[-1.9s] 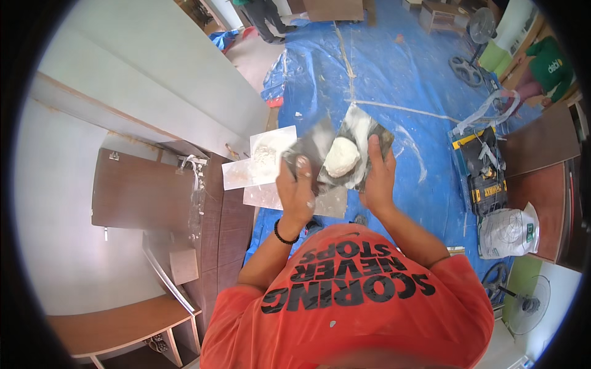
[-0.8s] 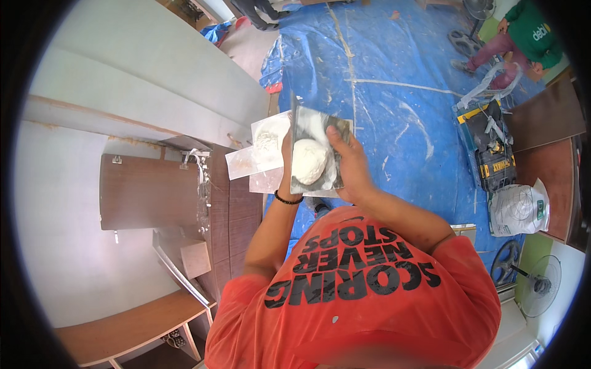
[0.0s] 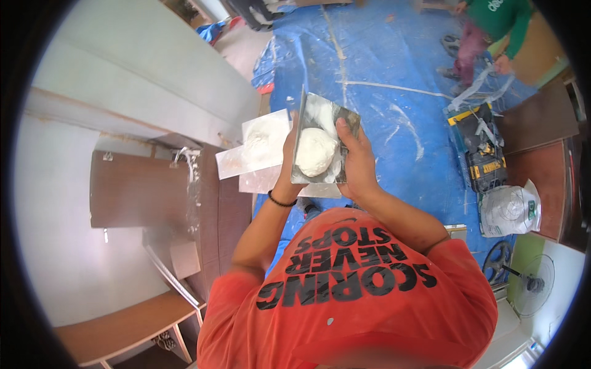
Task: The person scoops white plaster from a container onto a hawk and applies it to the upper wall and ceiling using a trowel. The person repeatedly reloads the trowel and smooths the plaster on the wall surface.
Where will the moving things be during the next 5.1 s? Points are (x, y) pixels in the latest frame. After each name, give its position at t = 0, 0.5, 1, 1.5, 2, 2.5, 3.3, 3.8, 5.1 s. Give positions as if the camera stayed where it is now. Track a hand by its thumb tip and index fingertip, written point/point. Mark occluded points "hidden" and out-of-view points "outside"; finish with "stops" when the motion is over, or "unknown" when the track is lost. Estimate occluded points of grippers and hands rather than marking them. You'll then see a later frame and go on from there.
wide grey metal scraper blade: (300, 125) (293, 148) (314, 154) (351, 170) (293, 148) (270, 130) (293, 126) (289, 150) (321, 148)
plaster-smeared metal plate (hawk): (325, 140) (372, 106) (351, 116) (355, 120) (373, 117) (332, 156) (356, 128) (340, 141) (348, 173)
left hand: (296, 126)/(312, 119) (278, 146)/(281, 130) (299, 145)/(300, 134) (347, 197)/(357, 184) (274, 145)/(279, 132) (252, 138)/(251, 123) (276, 138)/(284, 130) (282, 153)/(281, 150) (315, 264)/(311, 268)
right hand: (341, 120)/(329, 112) (399, 100)/(385, 89) (366, 109)/(351, 103) (371, 120)/(345, 119) (401, 108)/(379, 97) (346, 145)/(337, 138) (382, 115)/(369, 105) (362, 126)/(350, 115) (360, 157)/(345, 155)

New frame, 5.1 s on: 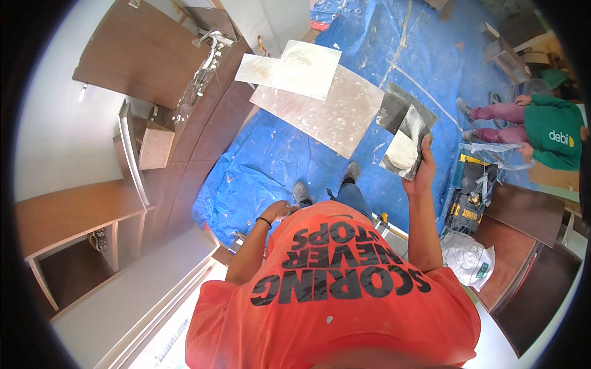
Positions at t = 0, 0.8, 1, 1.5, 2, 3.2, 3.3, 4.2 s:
wide grey metal scraper blade: (397, 106) (449, 92) (443, 78) (421, 41) outside hidden hidden hidden
plaster-smeared metal plate (hawk): (406, 143) (455, 125) (453, 110) (434, 71) outside hidden hidden hidden
left hand: (296, 208)/(288, 211) (336, 212)/(327, 202) (349, 202)/(337, 197) (313, 43)/(309, 40) outside unknown
right hand: (428, 137)/(412, 126) (471, 121)/(459, 112) (469, 105)/(456, 96) (449, 63)/(434, 56) outside unknown

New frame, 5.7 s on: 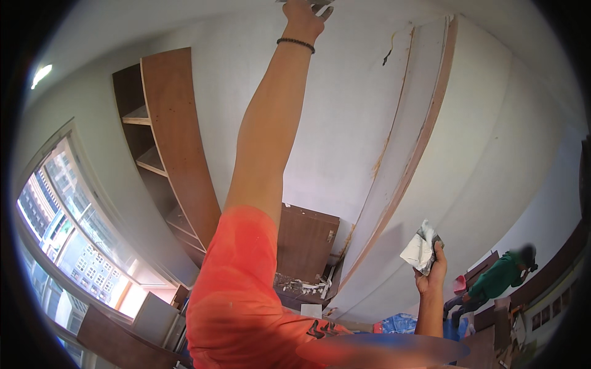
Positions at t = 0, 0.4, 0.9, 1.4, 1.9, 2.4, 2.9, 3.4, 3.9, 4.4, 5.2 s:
wide grey metal scraper blade: (317, 5) hidden hidden hidden hidden hidden (305, 4) outside outside outside (346, 149)
plaster-smeared metal plate (hawk): (422, 248) (422, 252) (421, 259) (419, 261) (423, 272) (403, 267) (416, 268) (416, 272) (414, 271) (403, 272) (414, 260)
right hand: (438, 242)/(428, 234) (439, 246)/(430, 238) (437, 254)/(428, 245) (436, 256)/(427, 248) (442, 264)/(432, 255) (425, 260)/(413, 253) (433, 262)/(424, 255) (433, 266)/(423, 259) (431, 262)/(420, 255) (417, 262)/(405, 257) (427, 254)/(419, 246)

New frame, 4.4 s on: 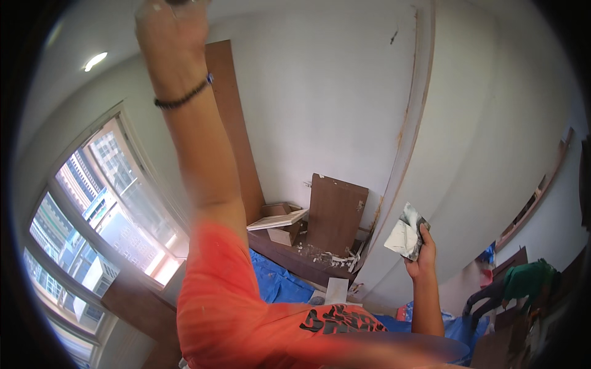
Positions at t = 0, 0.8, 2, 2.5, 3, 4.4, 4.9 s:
wide grey metal scraper blade: (180, 3) (352, 116) (336, 12) outside outside outside outside
plaster-smeared metal plate (hawk): (407, 233) (418, 223) (416, 235) (415, 234) (419, 237) stops
left hand: outside (346, 122)/(361, 119) (320, 2)/(327, 0) outside outside outside outside
right hand: (420, 224)/(410, 218) (430, 217)/(424, 209) (430, 232)/(424, 224) (430, 231)/(424, 224) (432, 232)/(426, 225) stops

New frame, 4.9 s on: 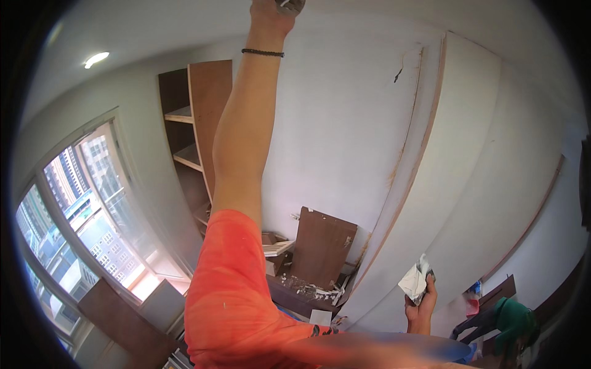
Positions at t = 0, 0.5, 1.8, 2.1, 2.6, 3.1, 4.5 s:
wide grey metal scraper blade: (290, 5) (161, 33) (390, 321) (388, 316) (406, 319) (383, 267) hidden
plaster-smeared metal plate (hawk): (416, 280) (406, 280) (407, 312) (413, 319) (434, 314) (458, 305) (436, 292)
left hand: outside (179, 45)/(186, 26) (378, 329)/(390, 315) (375, 327)/(392, 326) (385, 322)/(414, 318) (375, 270)/(379, 257) (338, 10)/(340, 6)
right hand: (431, 275)/(423, 268) (430, 272)/(420, 263) (427, 308)/(412, 300) (430, 315)/(419, 308) (446, 317)/(437, 308) (472, 314)/(471, 305) (454, 299)/(453, 292)

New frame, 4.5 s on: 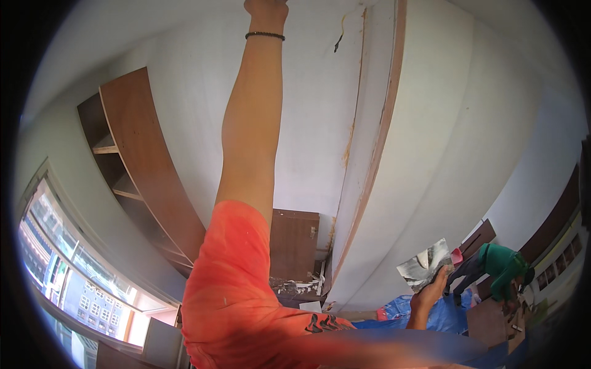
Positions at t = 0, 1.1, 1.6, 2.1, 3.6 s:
wide grey metal scraper blade: hidden hidden outside outside (405, 283)
plaster-smeared metal plate (hawk): (426, 265) (422, 267) (413, 264) (423, 270) (392, 244)
right hand: (447, 268)/(443, 259) (448, 266)/(437, 255) (439, 260)/(427, 251) (446, 270)/(439, 262) (408, 251)/(394, 248)

